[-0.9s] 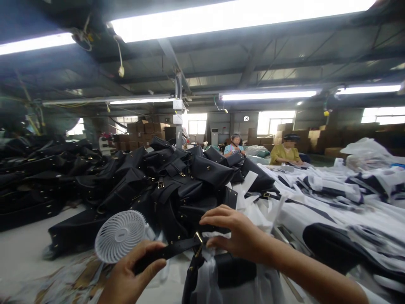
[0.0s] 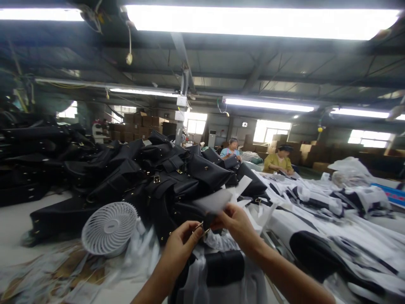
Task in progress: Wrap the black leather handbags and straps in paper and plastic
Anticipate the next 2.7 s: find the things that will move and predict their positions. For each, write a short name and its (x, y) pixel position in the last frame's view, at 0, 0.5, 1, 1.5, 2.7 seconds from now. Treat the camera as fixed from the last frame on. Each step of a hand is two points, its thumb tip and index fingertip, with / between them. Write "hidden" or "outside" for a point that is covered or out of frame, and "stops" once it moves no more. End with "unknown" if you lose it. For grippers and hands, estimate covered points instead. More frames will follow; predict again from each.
black leather strap with gold buckle: (209, 220) (221, 221) (221, 223) (221, 225) (193, 215)
left hand: (202, 226)/(204, 226) (211, 232)/(209, 235) (212, 231)/(209, 235) (212, 230)/(208, 234) (206, 238)/(205, 228)
right hand: (213, 205)/(210, 209) (230, 210)/(227, 210) (225, 216)/(225, 213) (213, 224)/(211, 221) (183, 172)/(168, 177)

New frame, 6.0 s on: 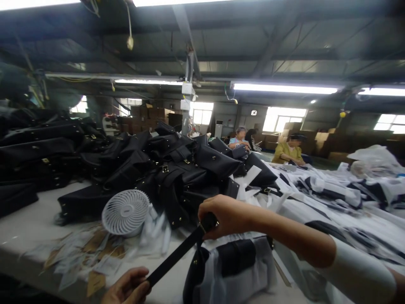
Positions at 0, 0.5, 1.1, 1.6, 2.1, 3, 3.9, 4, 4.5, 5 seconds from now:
black leather strap with gold buckle: (191, 240) (191, 236) (215, 233) (208, 223) (206, 228) (195, 236) (225, 220) (223, 222) (218, 228) (214, 218)
clear plastic strap sleeve: hidden hidden (233, 222) (238, 215) (244, 225) (229, 226) (237, 237) (238, 239) (243, 245) (243, 245)
right hand: (207, 242)/(202, 226) (212, 249)/(196, 219) (247, 241)/(230, 221) (272, 229)/(263, 227) (256, 226)/(247, 210) (213, 235)/(201, 213) (214, 225)/(207, 210) (216, 233)/(208, 222) (215, 207)/(211, 211) (217, 181)/(214, 184)

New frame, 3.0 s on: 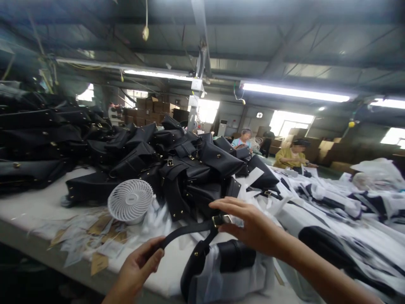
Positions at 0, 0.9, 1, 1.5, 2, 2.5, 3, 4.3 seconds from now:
black leather strap with gold buckle: (199, 227) (227, 214) (224, 216) (219, 223) (220, 212) (210, 225) (217, 235) (204, 244)
clear plastic strap sleeve: (234, 220) (242, 231) (243, 232) (246, 237) stops
left hand: (163, 247)/(166, 238) (226, 234)/(222, 223) (225, 233)/(221, 222) (209, 247)/(207, 238) (209, 248)/(207, 238) (208, 249)/(204, 236) (207, 251)/(203, 238) (202, 249)/(199, 237)
right hand: (218, 227)/(208, 206) (220, 218)/(213, 203) (220, 226)/(212, 215) (220, 202)/(215, 206) (231, 174)/(225, 178) (215, 212)/(229, 219) (223, 219)/(235, 228) (204, 252)/(201, 235)

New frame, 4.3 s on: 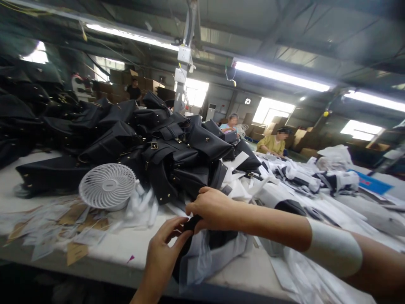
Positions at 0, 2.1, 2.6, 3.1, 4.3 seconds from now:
black leather strap with gold buckle: (192, 224) (200, 199) (200, 199) (200, 199) (191, 212)

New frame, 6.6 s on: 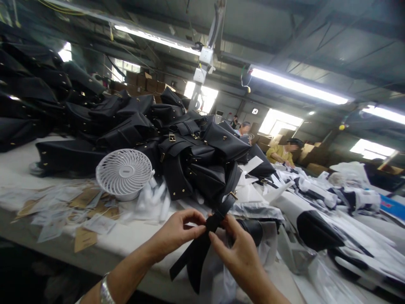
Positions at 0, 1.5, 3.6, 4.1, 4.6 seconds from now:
black handbag wrapped in white paper: (234, 253) (234, 253) (229, 238) (247, 255) (261, 261)
black leather strap with gold buckle: (214, 221) (217, 214) (247, 201) (247, 201) hidden
left hand: (208, 229)/(207, 225) (209, 231)/(202, 226) (192, 231)/(186, 224) unknown
right hand: (211, 233)/(210, 217) (212, 228)/(212, 212) (268, 229)/(259, 219) (305, 260)/(290, 251) (309, 272)/(299, 265)

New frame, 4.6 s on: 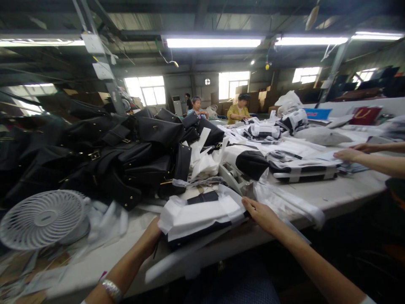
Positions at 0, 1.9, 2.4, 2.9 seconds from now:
black handbag wrapped in white paper: (202, 215) hidden hidden (205, 223)
right hand: (243, 199)/(241, 198) (226, 247)/(220, 236) (178, 265)/(177, 273) (196, 243)/(184, 268)

